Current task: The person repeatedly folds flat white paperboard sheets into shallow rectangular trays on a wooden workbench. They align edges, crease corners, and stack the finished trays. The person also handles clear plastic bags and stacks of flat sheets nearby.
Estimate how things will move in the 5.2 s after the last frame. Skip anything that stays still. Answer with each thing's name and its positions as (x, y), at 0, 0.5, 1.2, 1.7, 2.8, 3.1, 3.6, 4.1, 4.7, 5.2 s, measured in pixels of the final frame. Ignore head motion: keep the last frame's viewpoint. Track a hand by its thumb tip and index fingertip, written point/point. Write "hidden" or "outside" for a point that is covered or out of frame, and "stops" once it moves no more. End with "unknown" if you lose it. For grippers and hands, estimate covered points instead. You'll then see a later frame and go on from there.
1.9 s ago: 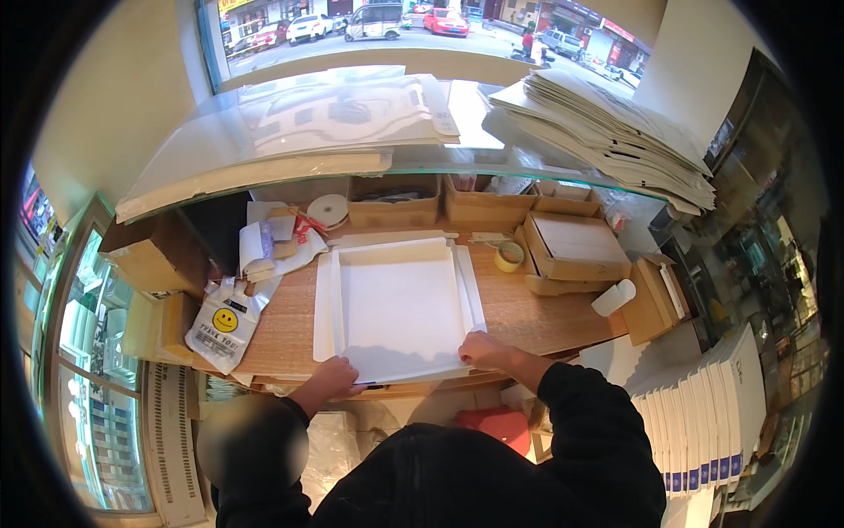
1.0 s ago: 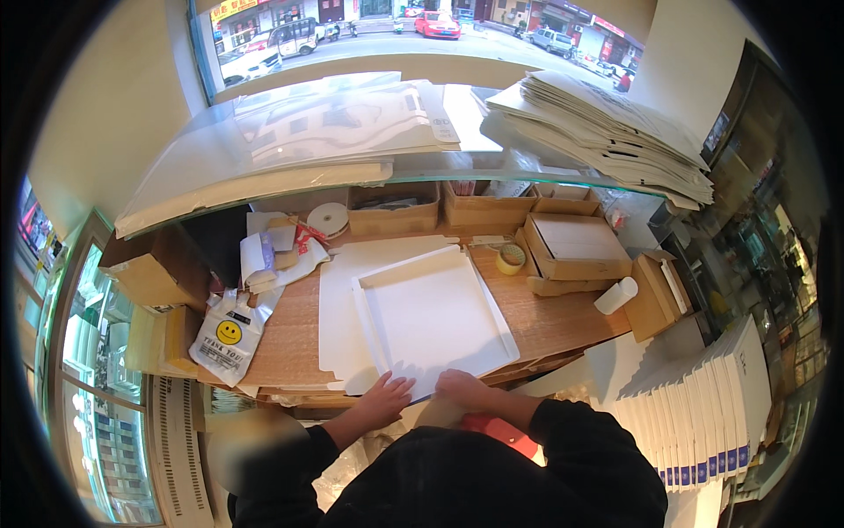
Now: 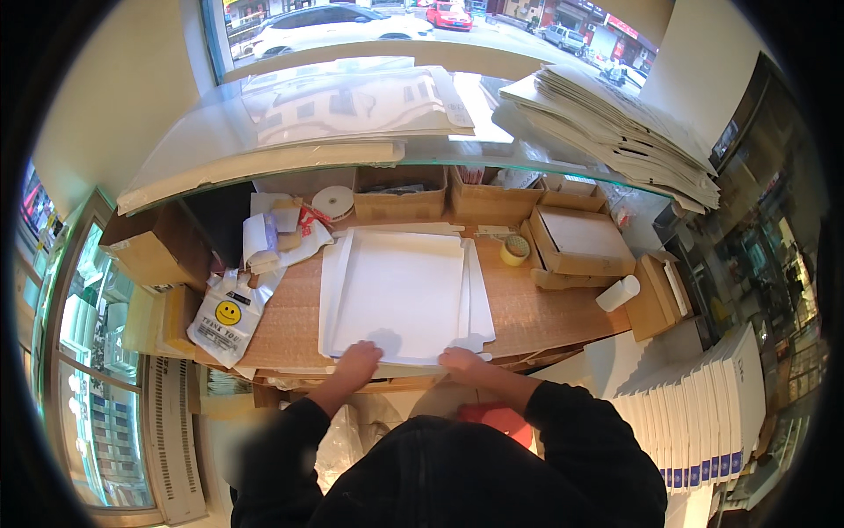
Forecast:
white paperboard tray with blue logo: (401, 296) (389, 295) (426, 320) (423, 290) (412, 306) (410, 307) (412, 307) (411, 297) (413, 310) (411, 312)
left hand: (378, 368)/(379, 363) (399, 374)/(401, 370) (381, 383)/(386, 378) (355, 361)/(356, 363) (351, 355)/(347, 351) (343, 364)/(350, 353) (340, 363)/(347, 356) (338, 348)/(341, 345) (342, 377)/(344, 370) (349, 379)/(354, 376)
right hand: (448, 371)/(440, 366) (434, 383)/(431, 372) (457, 338)/(459, 328) (506, 299)/(507, 291) (484, 343)/(486, 338) (491, 355)/(485, 349) (493, 350)/(487, 347) (493, 340)/(492, 339) (490, 361)/(486, 355) (482, 358)/(479, 358)

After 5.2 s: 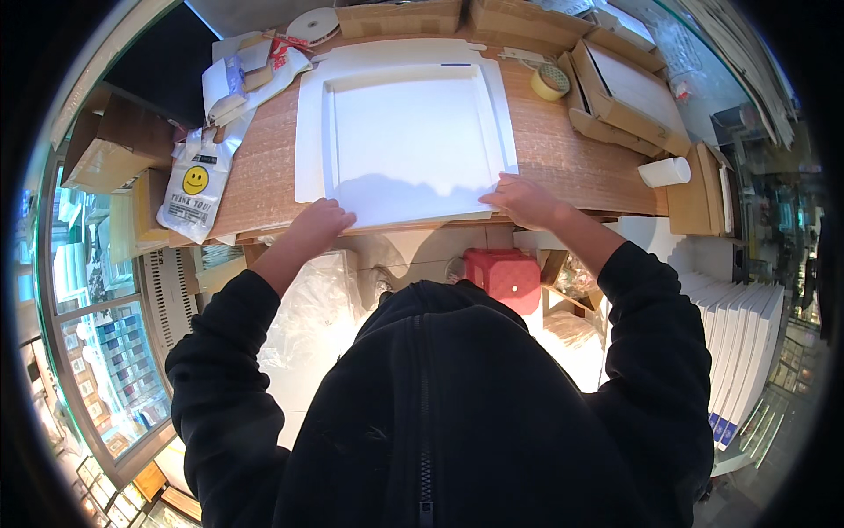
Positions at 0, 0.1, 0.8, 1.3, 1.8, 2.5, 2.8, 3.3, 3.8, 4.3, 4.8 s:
white paperboard tray with blue logo: (413, 143) (412, 142) (414, 142) (413, 137) (440, 137) (439, 139) (444, 138) (407, 126) (379, 121) (381, 127) (383, 130)
left hand: (336, 229)/(341, 225) (333, 229)/(342, 220) (347, 228)/(345, 226) (355, 226)/(354, 227) (414, 246)/(412, 235) (404, 241)/(413, 236) (411, 242)/(414, 232) (351, 209)/(348, 208) (389, 206)/(396, 204) (391, 207)/(395, 205) (385, 271)/(384, 261)
right hand: (501, 206)/(496, 205) (503, 203)/(492, 201) (496, 213)/(499, 210) (504, 201)/(500, 199) (435, 230)/(432, 228) (444, 236)/(442, 234) (445, 232)/(443, 229) (478, 200)/(470, 194) (428, 222)/(422, 209) (450, 226)/(441, 209) (430, 214)/(437, 207)

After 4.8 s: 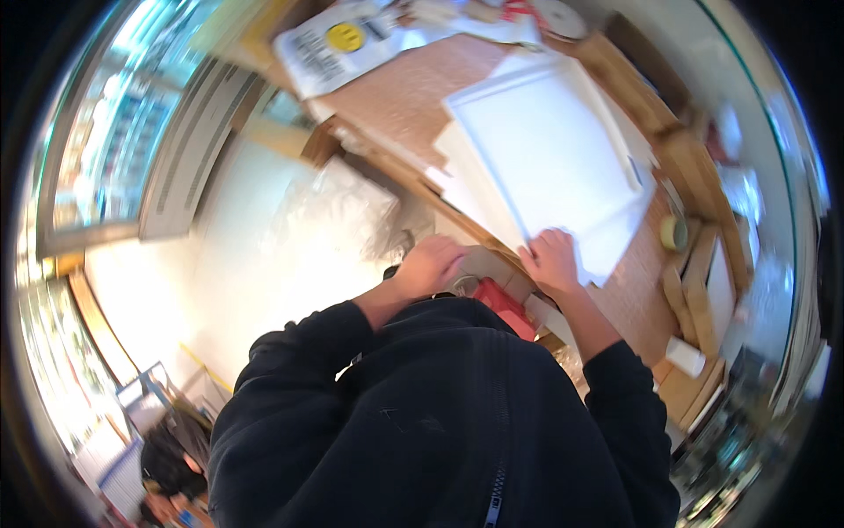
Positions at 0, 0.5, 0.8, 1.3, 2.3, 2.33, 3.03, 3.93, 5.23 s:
white paperboard tray with blue logo: (543, 152) (574, 153) (555, 146) (555, 146) (555, 146) (555, 146) (555, 146) (555, 146) (573, 169)
plain white paperboard tray: hidden hidden hidden hidden hidden hidden hidden (157, 253) (555, 146)
large clear plastic bag: (340, 218) (340, 218) (339, 230) (341, 226) (361, 245) (362, 246) (341, 245) (339, 227) (339, 227)
left hand: (451, 263)/(457, 254) (332, 289)/(331, 289) (315, 267)/(310, 270) (353, 216)/(356, 214) (349, 270)/(348, 273) (348, 271)/(347, 275) (340, 257)/(342, 261) (127, 384)/(111, 337) (472, 102)/(460, 94)
right hand: (525, 251)/(533, 250) (589, 192)/(589, 188) (491, 196)/(486, 193) (361, 218)/(370, 202) (375, 177)/(374, 177) (375, 178)/(374, 178) (373, 207)/(374, 202) (404, 321)/(396, 301) (556, 242)/(553, 242)

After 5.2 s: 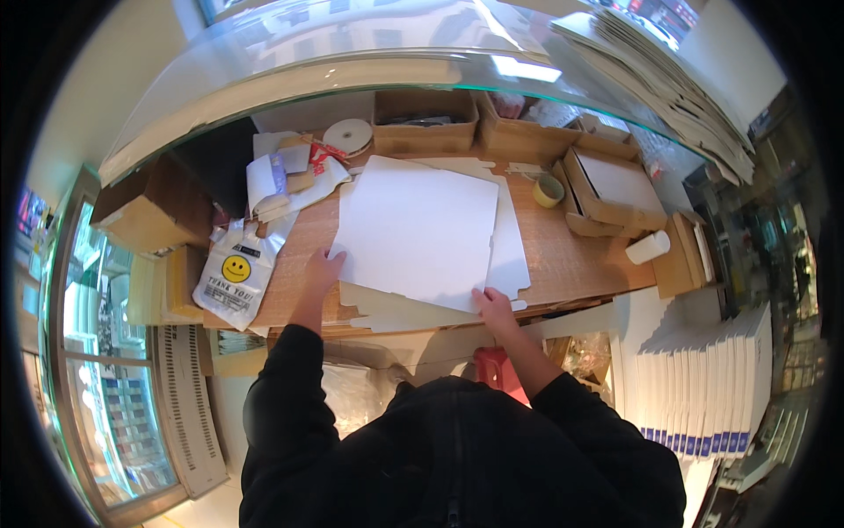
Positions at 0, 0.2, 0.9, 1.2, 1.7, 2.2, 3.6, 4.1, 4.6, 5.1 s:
white paperboard tray with blue logo: (435, 242) (438, 240) (645, 377) (713, 351) (765, 374) (764, 373) hidden hidden hidden hidden
plain white paperboard tray: (417, 231) (437, 237) hidden hidden hidden hidden hidden hidden hidden hidden
white die-cut paperboard sheet: (435, 251) (435, 251) (435, 251) (435, 251) (435, 251) (434, 244) (429, 239) stops
left hand: (343, 253)/(334, 252) (359, 269)/(359, 275) (585, 348)/(601, 325) (619, 338)/(662, 334) (462, 285)/(473, 268) (393, 329)/(399, 298) (413, 315)/(415, 307) (425, 307)/(420, 304) (427, 299)/(422, 295) (392, 288)/(386, 300)
right hand: (474, 290)/(475, 290) (514, 285)/(503, 283) (706, 407)/(676, 387) (723, 419)/(720, 398) (757, 415)/(739, 409) (502, 329)/(512, 301) (456, 310)/(456, 302) (449, 306)/(448, 303) (472, 287)/(485, 274) (492, 280)/(497, 288)

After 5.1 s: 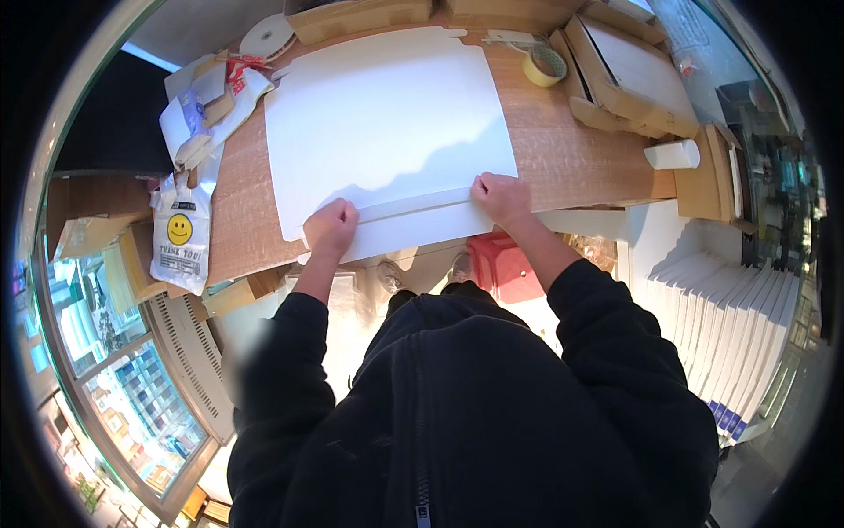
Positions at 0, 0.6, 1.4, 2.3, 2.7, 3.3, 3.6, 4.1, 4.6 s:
white die-cut paperboard sheet: (389, 129) (436, 143) (454, 149) (417, 141) (412, 137) (423, 158) (420, 165) (404, 152) (409, 148)
left hand: (347, 203)/(343, 216) (441, 243)/(450, 219) (428, 231)/(438, 210) (377, 203)/(385, 205) (378, 207)/(387, 208) (306, 184)/(304, 178) (392, 252)/(388, 235) (384, 223)/(381, 214) (386, 231)/(384, 226)
right hand: (472, 179)/(480, 187) (519, 221)/(509, 232) (484, 224)/(469, 208) (516, 199)/(507, 196) (456, 216)/(460, 213) (475, 249)/(467, 233) (464, 238)/(458, 229) (462, 187)/(470, 179) (433, 219)/(435, 216)

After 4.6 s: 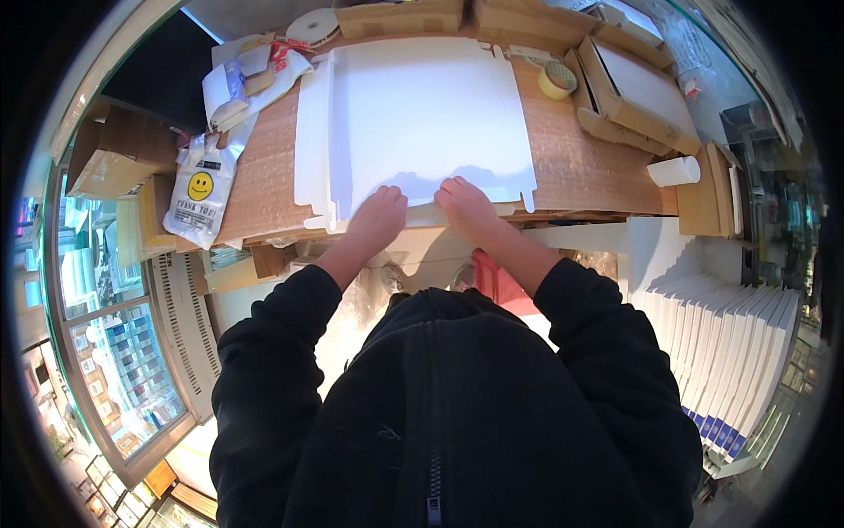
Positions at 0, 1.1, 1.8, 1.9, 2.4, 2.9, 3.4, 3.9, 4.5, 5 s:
white die-cut paperboard sheet: (429, 125) (425, 120) (446, 157) (435, 147) (423, 136) (413, 130) (411, 117) stops
left hand: (397, 214)/(396, 209) (352, 175)/(354, 190) (363, 224)/(375, 198) (328, 190)/(331, 163) (388, 231)/(391, 212) (370, 225)/(375, 212) (378, 210)/(379, 204) (376, 212)/(378, 204) (360, 203)/(352, 201) (402, 192)/(393, 195)
right hand: (443, 208)/(444, 205) (499, 159)/(496, 177) (564, 135)/(545, 136) (554, 143)/(538, 143) (473, 208)/(458, 207) (463, 221)/(464, 210) (455, 190)/(462, 176) (425, 206)/(426, 197) (452, 196)/(452, 192) (444, 178)/(457, 173)

